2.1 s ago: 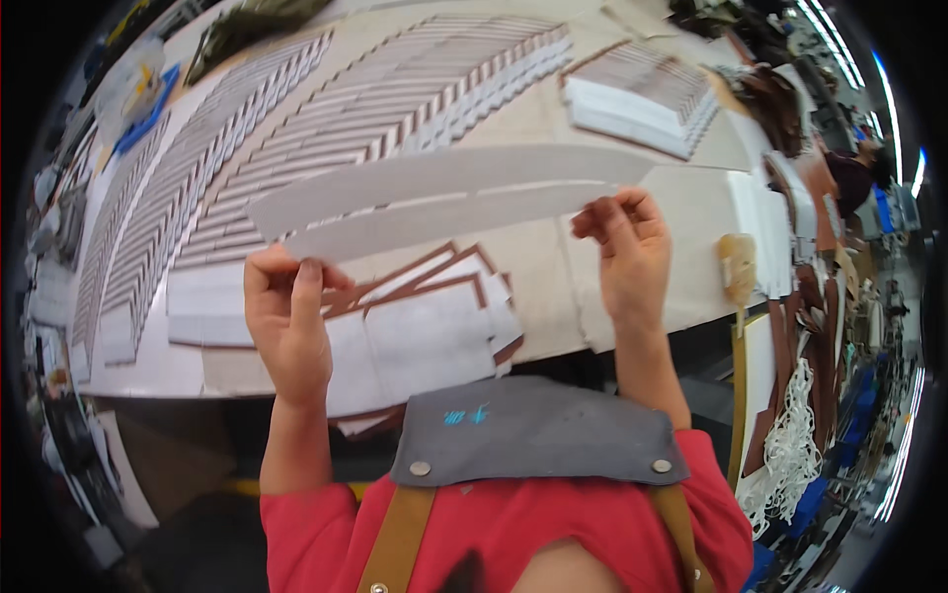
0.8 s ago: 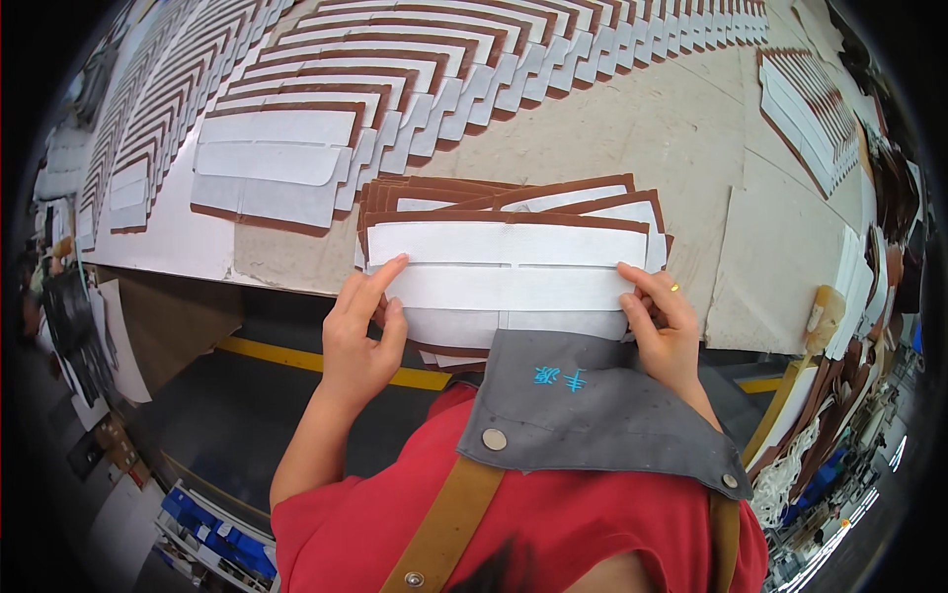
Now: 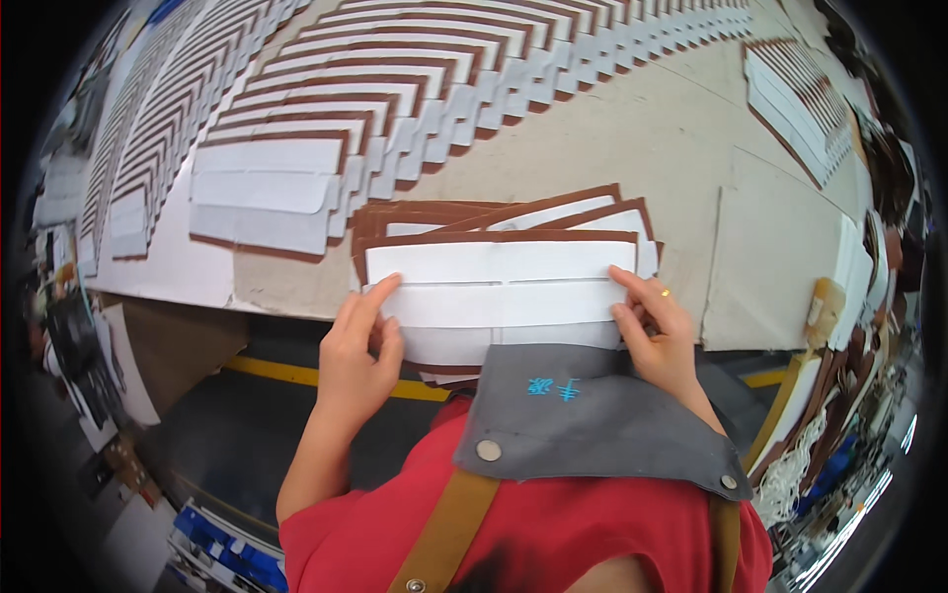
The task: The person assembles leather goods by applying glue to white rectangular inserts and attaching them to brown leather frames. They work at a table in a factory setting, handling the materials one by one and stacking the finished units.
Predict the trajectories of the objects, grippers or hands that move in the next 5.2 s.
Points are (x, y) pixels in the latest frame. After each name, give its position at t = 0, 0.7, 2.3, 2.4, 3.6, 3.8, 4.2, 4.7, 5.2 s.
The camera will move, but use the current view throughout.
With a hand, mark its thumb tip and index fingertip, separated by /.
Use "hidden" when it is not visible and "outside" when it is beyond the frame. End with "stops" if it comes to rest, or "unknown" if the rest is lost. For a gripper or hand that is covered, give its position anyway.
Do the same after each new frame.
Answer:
white slotted insert: (501, 283) (503, 282) (695, 259) (705, 262) (729, 233) (735, 235) (744, 217) (781, 113) (779, 112)
brown leather panel with white lining: (501, 301) (502, 300) (669, 266) (678, 268) (708, 242) (715, 244) (727, 230) (768, 122) (771, 123)
left hand: (390, 324)/(397, 278) (399, 318)/(399, 277) (569, 187)/(562, 122) (587, 185)/(581, 121) (672, 197)/(686, 161) (666, 167)/(682, 136) (676, 155)/(669, 134) (725, 52)/(719, 26) (720, 54)/(719, 28)
right hand: (620, 310)/(614, 272) (558, 249)/(559, 232) (734, 245)/(733, 237) (744, 247)/(742, 239) (776, 270)/(788, 247) (770, 261)/(779, 241) (777, 244)/(780, 237) (807, 137)/(814, 142) (806, 137)/(815, 142)

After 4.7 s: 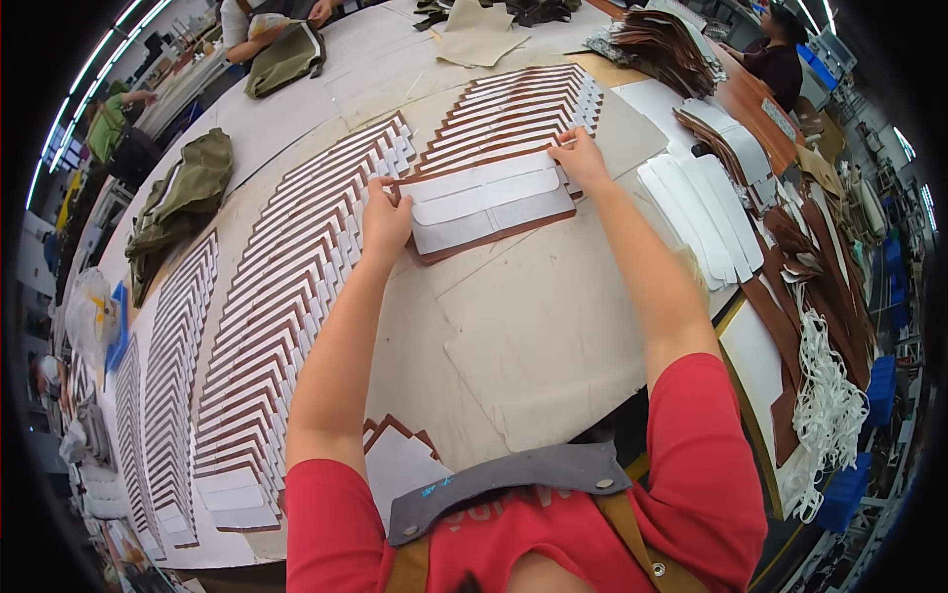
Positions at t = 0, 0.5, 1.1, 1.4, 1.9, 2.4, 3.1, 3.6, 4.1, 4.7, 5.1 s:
white slotted insert: hidden hidden hidden hidden hidden (637, 257) (484, 382) (495, 381) stops
white slotted insert: hidden hidden hidden hidden hidden (696, 266) (668, 297) (547, 336) (486, 386) stops
left hand: (409, 197)/(390, 179) (407, 204)/(391, 182) (387, 203)/(373, 192) (392, 229)/(380, 211) (482, 256)/(474, 236) (607, 267)/(571, 222) (461, 334)/(478, 337) (475, 341)/(428, 291) (446, 357)/(424, 313) (611, 331)/(595, 283) (514, 324)/(526, 324)
right hand: (548, 149)/(560, 141) (550, 149)/(561, 139) (557, 140)/(560, 137) (671, 199)/(681, 195) (695, 201)/(697, 196) (653, 237)/(643, 221) (689, 250)/(678, 238) (528, 335)/(530, 310) (733, 214)/(742, 207) (620, 316)/(645, 309) (658, 275)/(647, 269)

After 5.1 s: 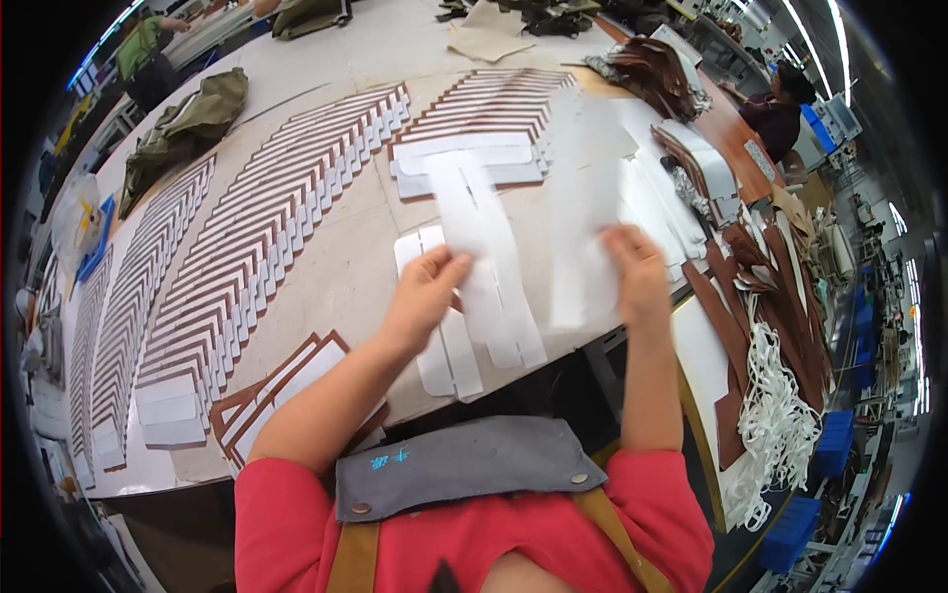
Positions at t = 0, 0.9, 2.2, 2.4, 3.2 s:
white slotted insert: (440, 319) (377, 332) stops
white slotted insert: (487, 259) (494, 295) stops
white slotted insert: (584, 211) (542, 259) stops
amber glue squeeze bottle: (630, 259) (630, 259) (405, 197) (400, 196) (415, 264)
left hand: (464, 258)/(476, 264) (360, 350)/(342, 304) (360, 344)/(360, 331) stops
right hand: (603, 238)/(594, 232) (565, 253)/(582, 244) (420, 180)/(426, 178) (413, 179)/(424, 178) (423, 249)/(443, 241)

